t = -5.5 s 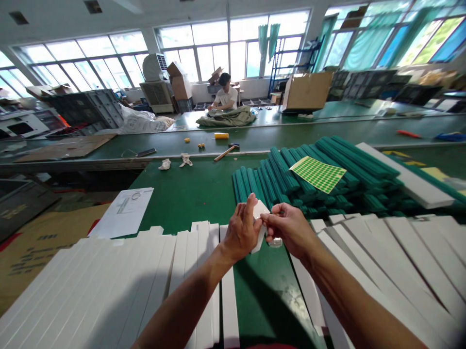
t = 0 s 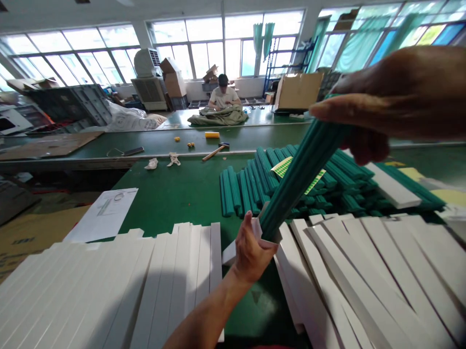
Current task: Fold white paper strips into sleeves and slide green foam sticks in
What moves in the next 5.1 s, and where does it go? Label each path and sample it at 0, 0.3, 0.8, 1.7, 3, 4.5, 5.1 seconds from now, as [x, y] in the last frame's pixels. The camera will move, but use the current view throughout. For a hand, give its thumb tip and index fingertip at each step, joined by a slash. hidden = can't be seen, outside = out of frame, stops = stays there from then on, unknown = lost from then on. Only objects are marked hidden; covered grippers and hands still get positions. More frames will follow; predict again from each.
long white paper box: [251, 239] [254, 225] [246, 221] [250, 225] [245, 225] [242, 231] [239, 234]
bundle of green foam sticks: [302, 167] [276, 189] [246, 220] hidden hidden hidden hidden
left hand: [276, 238]/[248, 214] [269, 227]/[238, 207] [267, 232]/[232, 208] [246, 220]/[244, 213] [244, 214]/[244, 201] [236, 223]/[246, 208] [234, 226]/[244, 210]
right hand: [332, 98]/[346, 120] [274, 169]/[295, 174] [261, 207]/[249, 209] [253, 207]/[248, 209] [240, 226]/[241, 204] [261, 235]/[259, 237] [257, 238]/[259, 238]

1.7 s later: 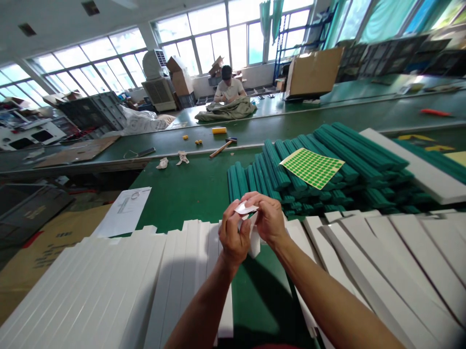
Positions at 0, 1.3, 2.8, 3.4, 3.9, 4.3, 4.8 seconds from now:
long white paper box: [250, 227] [246, 226] [241, 233] [237, 237] [238, 232] [237, 229] [234, 234]
left hand: [245, 221]/[243, 213] [244, 215]/[244, 200] [235, 224]/[245, 208] [233, 227]/[243, 211] [235, 225]/[241, 209] [236, 215]/[236, 202] [232, 221]/[235, 211]
right hand: [253, 207]/[247, 209] [240, 227]/[241, 203] [268, 233]/[266, 235] [264, 237]/[266, 237] [263, 242]/[266, 243] [265, 241]/[263, 246] [246, 224]/[247, 228]

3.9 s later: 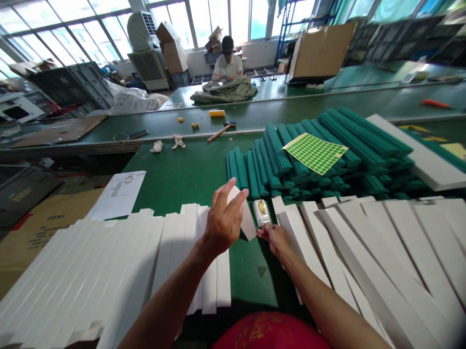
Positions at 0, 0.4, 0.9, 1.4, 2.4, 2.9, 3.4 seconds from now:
long white paper box: [244, 214] [243, 211] [240, 216] [240, 217] [242, 215] [242, 232] [234, 256]
left hand: [241, 207]/[248, 192] [242, 198]/[243, 184] [238, 203]/[242, 193] [241, 207]/[232, 188] [235, 217]/[246, 188] [244, 205]/[225, 184] [239, 229]/[231, 212]
right hand: [262, 225]/[265, 226] [264, 224]/[263, 228] [254, 206]/[254, 211] [239, 196]/[246, 197] [242, 207]/[245, 203] [237, 234]/[247, 239] [252, 227]/[256, 228]

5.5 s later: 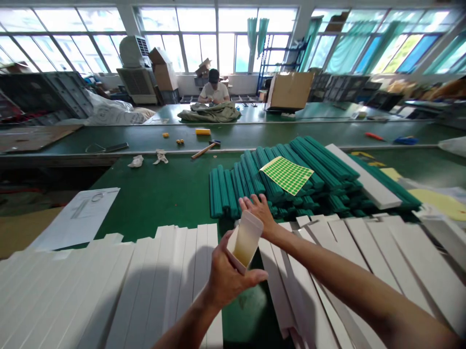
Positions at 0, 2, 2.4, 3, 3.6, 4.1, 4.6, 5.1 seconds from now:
long white paper box: [244, 245] [243, 236] [248, 241] [244, 239] [239, 238] [236, 238] stops
left hand: [268, 275]/[243, 231] [268, 243]/[234, 220] [272, 253]/[235, 227] [260, 265]/[233, 224] [232, 233]/[225, 218] [239, 244]/[237, 217] [234, 238]/[238, 222] [230, 244]/[237, 222]

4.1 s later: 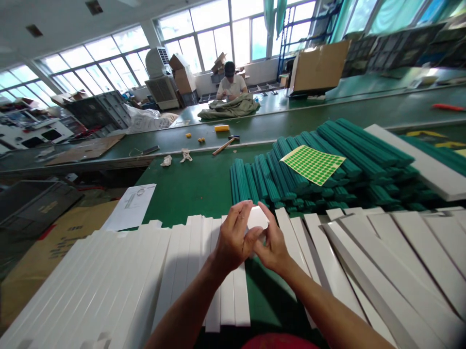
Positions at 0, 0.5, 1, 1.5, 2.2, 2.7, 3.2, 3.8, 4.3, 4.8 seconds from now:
long white paper box: [256, 225] [251, 225] [255, 228] [247, 237] [247, 239] [245, 240] [242, 233] [242, 227] [246, 227] [252, 244]
left hand: [259, 229]/[256, 205] [253, 224]/[258, 210] [251, 230]/[257, 211] [239, 235]/[249, 216] [242, 236]/[250, 218] [240, 236]/[247, 218] [244, 227]/[244, 204] [247, 228]/[233, 202] [247, 239]/[251, 216] [241, 211]/[240, 199]
right hand: [250, 235]/[259, 205] [244, 233]/[249, 209] [244, 234]/[247, 207] [277, 234]/[275, 230] [265, 229]/[266, 233] [263, 243]/[267, 247] [261, 232]/[263, 235] [244, 223]/[256, 219] [249, 230]/[260, 225] [249, 250]/[258, 244]

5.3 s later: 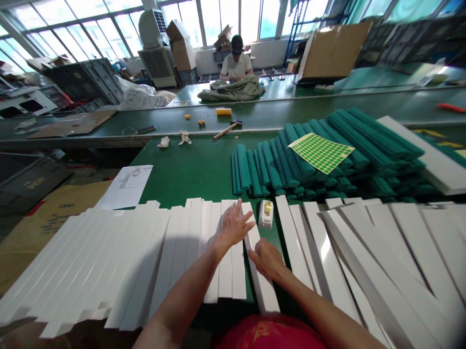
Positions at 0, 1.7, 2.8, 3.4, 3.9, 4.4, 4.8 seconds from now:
long white paper box: [258, 260] [257, 249] stops
long white paper box: hidden [307, 245] [281, 211] [304, 226] [304, 226] [296, 219] [293, 222]
bundle of green foam sticks: hidden hidden hidden hidden [355, 205] [294, 220] hidden
left hand: [254, 223]/[254, 212] [313, 261]/[295, 220] [291, 222]/[270, 200] [310, 237]/[289, 207] [318, 241]/[289, 207] [313, 236]/[280, 206] [291, 223]/[295, 206]
right hand: [253, 249]/[259, 250] [278, 207]/[279, 211] unknown

